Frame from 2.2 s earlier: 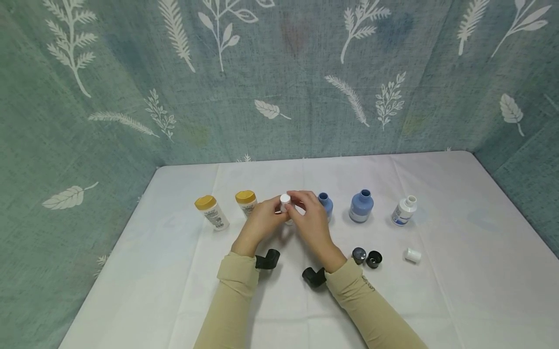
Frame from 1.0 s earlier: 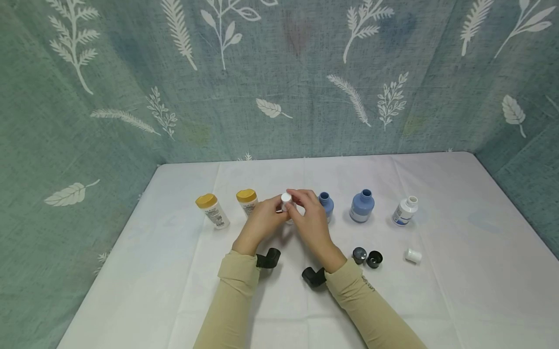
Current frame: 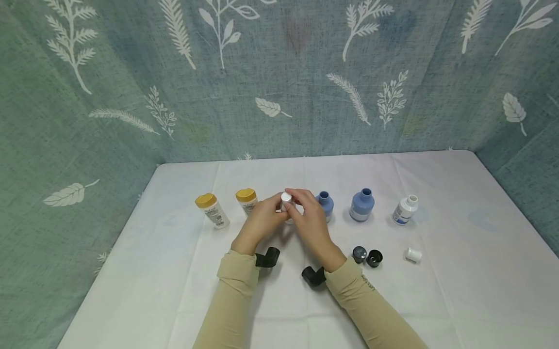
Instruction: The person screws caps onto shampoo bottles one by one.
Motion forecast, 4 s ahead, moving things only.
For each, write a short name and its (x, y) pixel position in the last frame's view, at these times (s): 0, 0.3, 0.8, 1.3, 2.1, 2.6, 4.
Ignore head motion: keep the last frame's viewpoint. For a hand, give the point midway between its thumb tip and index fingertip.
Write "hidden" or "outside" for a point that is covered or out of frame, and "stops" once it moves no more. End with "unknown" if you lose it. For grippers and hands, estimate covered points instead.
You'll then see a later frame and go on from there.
left hand: (282, 207) (282, 205) (281, 199) (281, 201) (278, 193) (281, 185) (321, 179)
right hand: (275, 196) (275, 196) (275, 195) (275, 196) (276, 188) (294, 176) (343, 214)

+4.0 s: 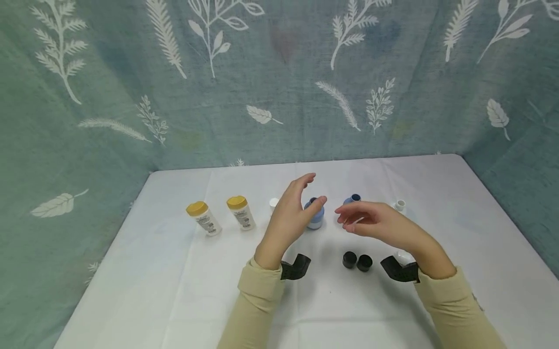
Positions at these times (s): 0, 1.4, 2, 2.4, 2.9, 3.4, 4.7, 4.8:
black bottle cap: (349, 260) (349, 260) (348, 255) (340, 238) (345, 205) (329, 190) (312, 200) (311, 200)
left hand: (310, 186) (304, 205) stops
right hand: (331, 220) (326, 256) (331, 260) (325, 240) (331, 199) (317, 186) (300, 197) (300, 197)

